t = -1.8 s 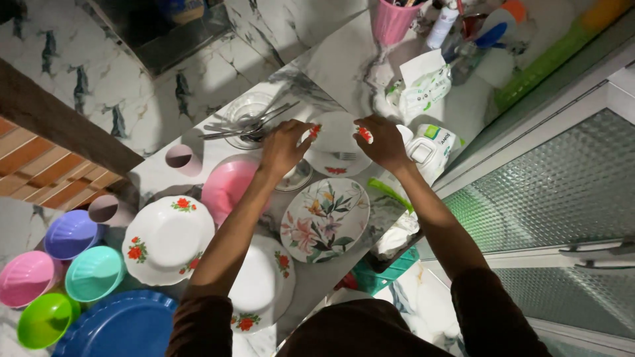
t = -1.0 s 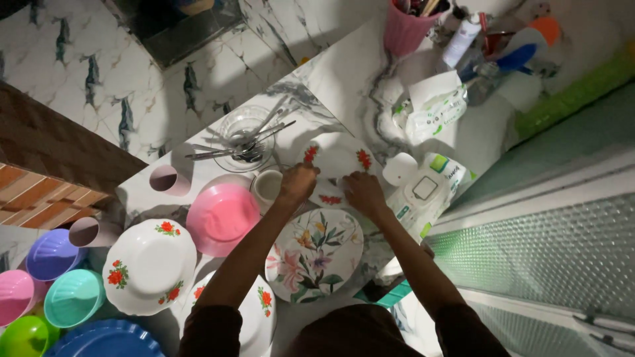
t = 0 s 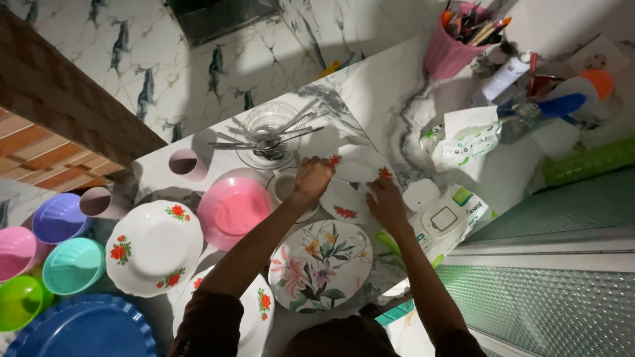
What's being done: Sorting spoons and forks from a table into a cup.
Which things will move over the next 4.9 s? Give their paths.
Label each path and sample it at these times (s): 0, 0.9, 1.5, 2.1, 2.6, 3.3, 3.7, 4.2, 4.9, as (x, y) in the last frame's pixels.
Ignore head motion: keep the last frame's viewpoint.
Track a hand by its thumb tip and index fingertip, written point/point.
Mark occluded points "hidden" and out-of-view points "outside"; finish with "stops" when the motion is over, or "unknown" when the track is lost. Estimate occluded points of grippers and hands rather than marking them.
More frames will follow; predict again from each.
metal fork: (344, 181) (335, 178) (317, 185) (283, 179) (264, 158) (258, 141) (258, 136) (261, 141) (258, 142)
left hand: (322, 176)/(324, 173) (316, 187)/(316, 181) (288, 204)/(287, 196) (240, 205)/(237, 194) (214, 182)/(211, 167) (211, 152)/(209, 141) (212, 141)/(211, 131) (217, 142)/(217, 131) (209, 156)/(207, 143)
right hand: (368, 196)/(369, 183) (367, 197)/(368, 183) (345, 209)/(345, 194) (302, 205)/(298, 190) (278, 177)/(274, 161) (269, 146)/(266, 132) (269, 138)/(268, 125) (274, 138)/(270, 126) (273, 146)/(270, 136)

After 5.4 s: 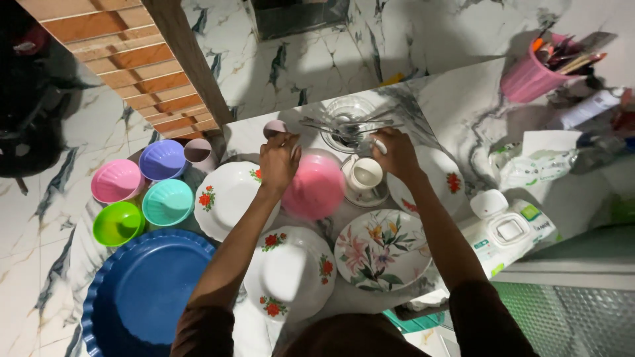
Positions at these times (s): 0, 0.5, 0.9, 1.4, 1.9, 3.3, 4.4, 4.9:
metal spoon: (371, 197) (371, 197) (371, 197) (371, 197) (378, 200) (383, 180) (379, 170) (386, 169)
left hand: (299, 149)/(298, 135) (296, 174)/(294, 159) (309, 191)/(308, 176) (349, 207)/(349, 196) (378, 208)/(372, 207) (381, 192)/(379, 189) (380, 191)/(371, 193) (365, 184)/(364, 185)
right hand: (373, 147)/(371, 136) (388, 169)/(390, 157) (403, 186)/(403, 173) (419, 182)/(421, 171) (422, 164)/(420, 155) (399, 161)/(397, 154) (398, 148)/(393, 144) (410, 158)/(418, 142)

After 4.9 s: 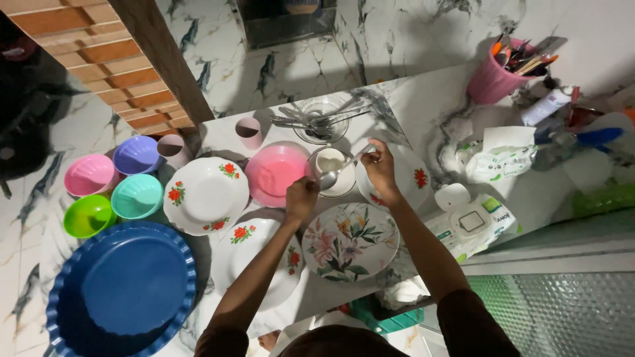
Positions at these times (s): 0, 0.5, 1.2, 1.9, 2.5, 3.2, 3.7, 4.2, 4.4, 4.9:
metal spoon: (342, 168) (334, 172) (336, 140) (332, 120) (333, 110) (327, 115) (325, 115) (324, 116) (325, 122) (325, 122)
left hand: (316, 181)/(316, 182) (297, 179)/(300, 171) (298, 150)/(301, 137) (300, 130)/(301, 113) (304, 117)/(303, 104) (300, 121)/(299, 111) (298, 122)/(300, 112) (300, 120)/(300, 109) (300, 124)/(299, 113) (294, 128)/(290, 115)
right hand: (360, 155)/(367, 139) (363, 170)/(363, 160) (371, 141)/(370, 132) (365, 121)/(361, 110) (358, 112)/(355, 103) (348, 117)/(347, 107) (347, 116)/(345, 105) (348, 122)/(346, 111) stops

